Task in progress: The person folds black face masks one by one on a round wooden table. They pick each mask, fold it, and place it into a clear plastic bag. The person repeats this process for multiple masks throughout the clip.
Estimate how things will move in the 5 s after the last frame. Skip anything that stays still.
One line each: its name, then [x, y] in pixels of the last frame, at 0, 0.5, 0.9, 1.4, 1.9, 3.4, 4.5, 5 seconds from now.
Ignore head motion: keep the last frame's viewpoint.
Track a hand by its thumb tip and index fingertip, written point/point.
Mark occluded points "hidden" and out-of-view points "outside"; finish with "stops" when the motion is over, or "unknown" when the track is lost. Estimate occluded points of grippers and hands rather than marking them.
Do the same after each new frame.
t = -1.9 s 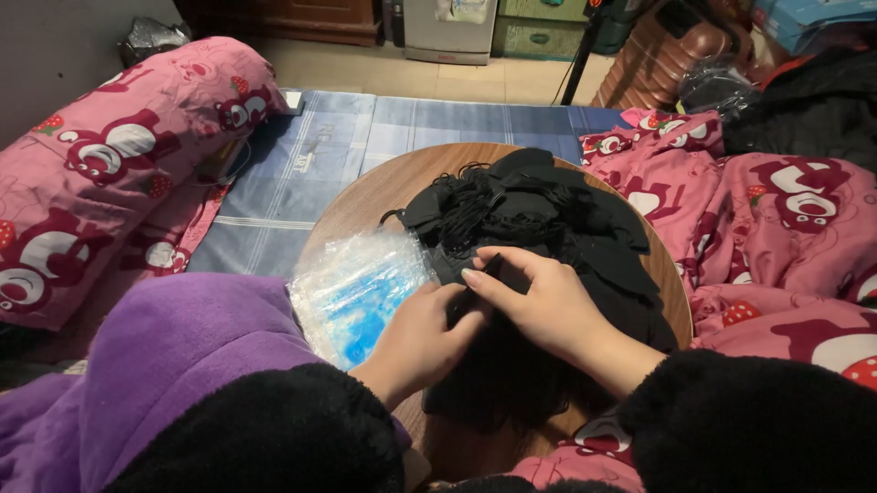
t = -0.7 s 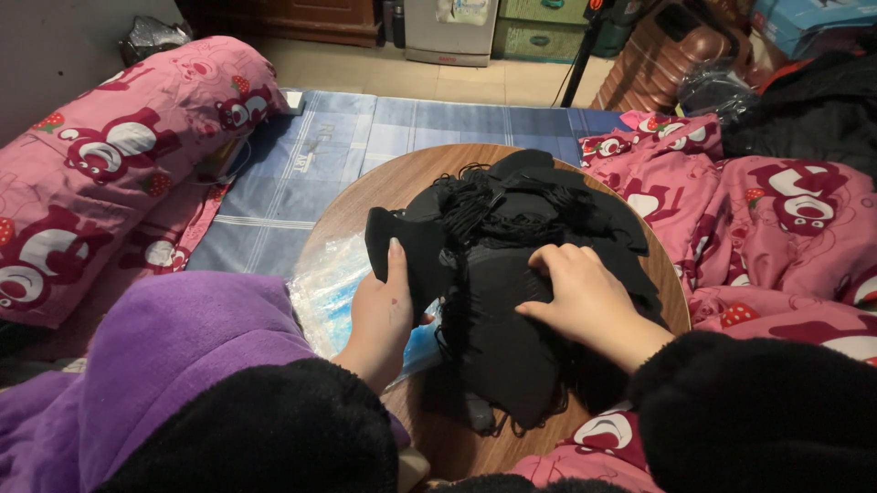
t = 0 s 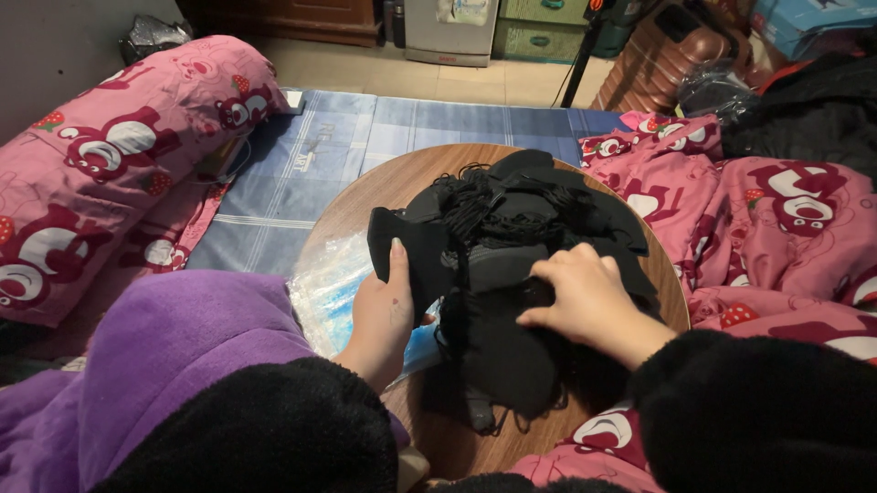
stack of black face masks: [411, 257] [416, 251] [421, 248] [432, 255] [396, 230] [471, 295] [456, 278] [461, 283]
black face mask: [511, 342] [527, 299] [524, 299] [522, 296] [505, 296] [490, 292] hidden hidden
black face mask: hidden hidden hidden hidden hidden [620, 272] hidden [606, 259]
left hand: [398, 233]/[425, 275] [408, 233]/[430, 277] [418, 233]/[429, 280] [436, 254]/[439, 280] [386, 218]/[403, 261] [492, 276]/[489, 312] [463, 249]/[473, 293] [465, 261]/[471, 301]
right hand: [526, 322]/[536, 284] [536, 271]/[560, 231] [524, 310]/[560, 277] [532, 309]/[555, 282] [520, 256]/[541, 247] [492, 256]/[486, 227] [509, 287]/[529, 273] [601, 275]/[602, 235]

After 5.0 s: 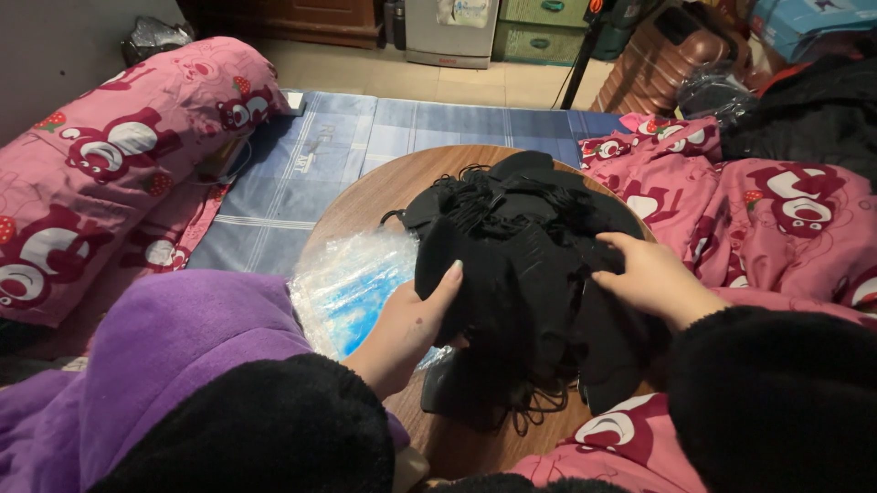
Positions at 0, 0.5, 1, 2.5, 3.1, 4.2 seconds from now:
stack of black face masks: [463, 283] [465, 287] [467, 290] [481, 306] [477, 308] [479, 292]
black face mask: [607, 260] [613, 239] [552, 184] [496, 303] hidden hidden
left hand: [467, 261]/[473, 301] [463, 269]/[472, 304] [463, 269]/[466, 310] [492, 292]/[495, 316] [488, 313]/[484, 335] [470, 306]/[472, 293]
right hand: [601, 276]/[602, 236] [648, 240]/[632, 193] [595, 186]/[595, 167] [489, 276]/[492, 250] [470, 278]/[468, 230] [460, 270]/[471, 238]

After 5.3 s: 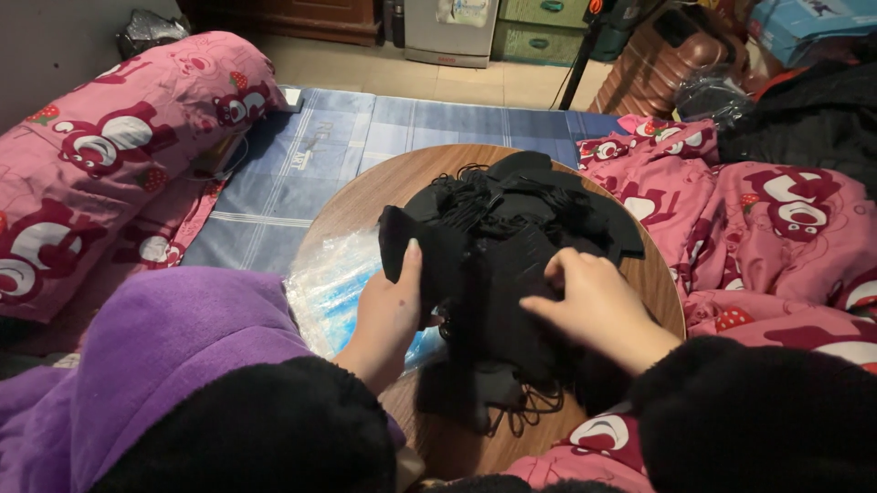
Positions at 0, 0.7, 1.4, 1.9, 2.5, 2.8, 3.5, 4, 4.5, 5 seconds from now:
stack of black face masks: [419, 260] [404, 244] [462, 286] [436, 269] [469, 295] [473, 299] [468, 297] [458, 284] [420, 262] [428, 264]
black face mask: [518, 285] [512, 282] [501, 295] [493, 256] [487, 296] hidden hidden hidden hidden hidden
left hand: [419, 237]/[435, 279] [399, 225]/[417, 263] [480, 288]/[473, 286] [458, 235]/[469, 275] [489, 264]/[494, 300] [491, 271]/[493, 307] [487, 299]/[478, 344] [473, 261]/[473, 316] [414, 236]/[436, 282] [427, 237]/[443, 288]
right hand: [530, 305]/[553, 279] [523, 289]/[534, 281] [499, 283]/[499, 266] [520, 241]/[527, 226] [501, 268]/[485, 241] [500, 271]/[484, 244] [461, 303]/[446, 262] [491, 294]/[483, 239] [528, 319]/[551, 280] [537, 312]/[557, 274]

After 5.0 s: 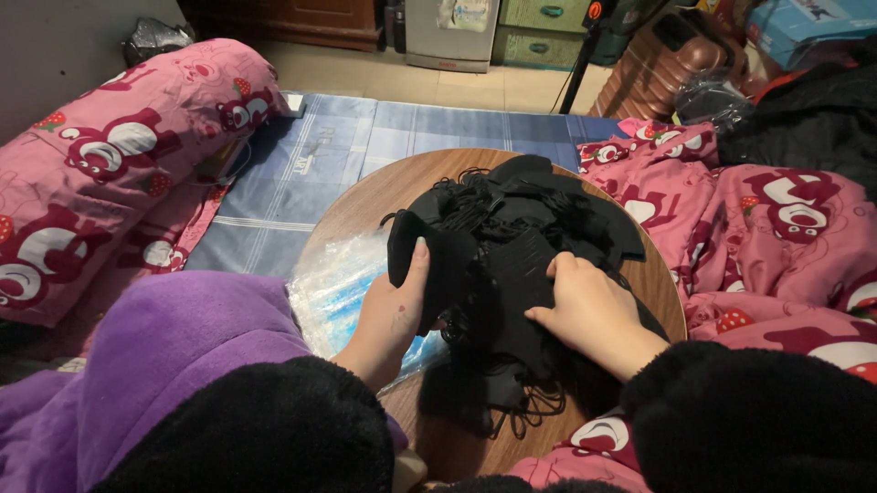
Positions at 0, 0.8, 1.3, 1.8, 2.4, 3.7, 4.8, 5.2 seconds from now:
stack of black face masks: [428, 267] [412, 252] [460, 288] [430, 269] [471, 295] [481, 298] stops
black face mask: [521, 294] [509, 300] [508, 277] [496, 266] [490, 292] hidden hidden hidden
left hand: [426, 241]/[443, 291] [406, 227]/[421, 281] [479, 295]/[471, 286] [442, 249]/[453, 294] [470, 264]/[495, 281] [484, 287]/[482, 313] [480, 323]/[480, 323] [476, 322]/[477, 323]
right hand: [536, 314]/[556, 276] [525, 258]/[526, 240] [510, 289]/[500, 278] [522, 257]/[528, 245] [505, 266]/[492, 237] [491, 270]/[494, 233] [465, 273]/[476, 239] [465, 275]/[474, 239]

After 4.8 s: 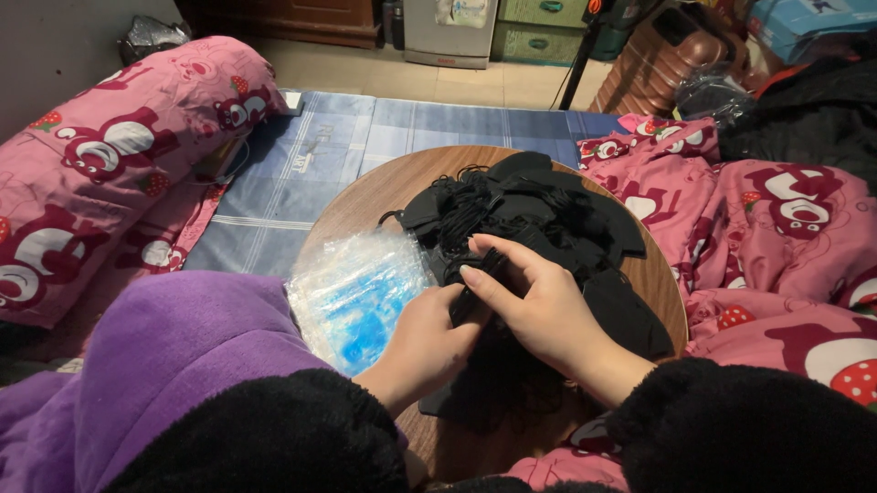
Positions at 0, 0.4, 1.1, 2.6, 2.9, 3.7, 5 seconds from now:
stack of black face masks: [477, 294] [477, 295] [477, 296] [418, 262] stops
black face mask: hidden hidden hidden [516, 287] [516, 287] [522, 282] [489, 257]
left hand: [479, 322]/[479, 321] [474, 321]/[476, 321] [476, 324]/[476, 322] [405, 230]/[430, 266] [401, 230]/[426, 266] [408, 229]/[432, 276] [438, 231]/[454, 260]
right hand: [463, 271]/[474, 237] [463, 273]/[472, 237] [463, 277]/[471, 235] [519, 327]/[528, 259] [528, 320]/[538, 249] [537, 293]/[560, 251] [505, 253]/[515, 247]

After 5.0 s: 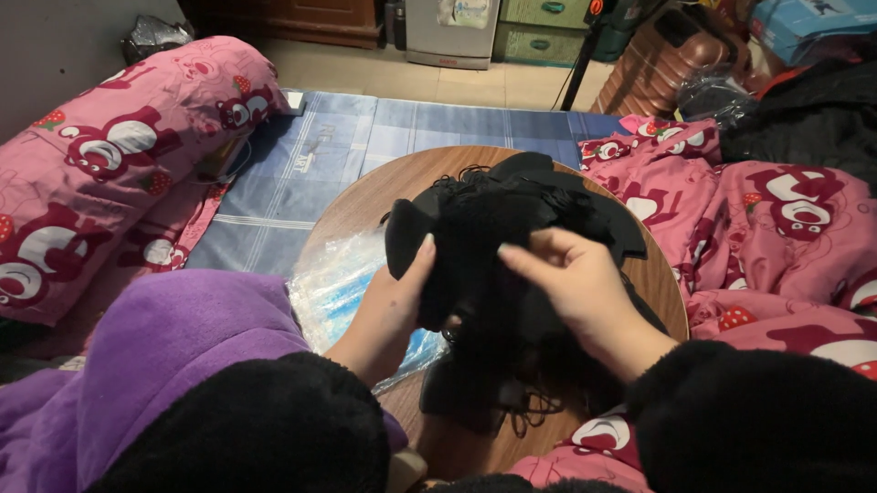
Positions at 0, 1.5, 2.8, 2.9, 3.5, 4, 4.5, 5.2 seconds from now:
stack of black face masks: [425, 260] [470, 296] [415, 255] [415, 255] [416, 255] [409, 235] [458, 284] [445, 287]
black face mask: [491, 257] [490, 293] hidden hidden hidden hidden hidden hidden
black face mask: hidden hidden [518, 285] [518, 285] [520, 285] [514, 281] [511, 271] [497, 258]
left hand: [441, 232]/[457, 260] [486, 283]/[480, 315] [414, 230]/[428, 283] [412, 231]/[428, 284] [414, 230]/[429, 278] [408, 224]/[412, 265] [474, 300]/[467, 277] [466, 248]/[480, 288]
right hand: [507, 254]/[516, 248] [491, 268]/[485, 228] [535, 289]/[553, 256] [533, 296]/[551, 260] [537, 304]/[559, 283] [514, 256]/[512, 236] [517, 293]/[500, 275] [524, 239]/[533, 208]

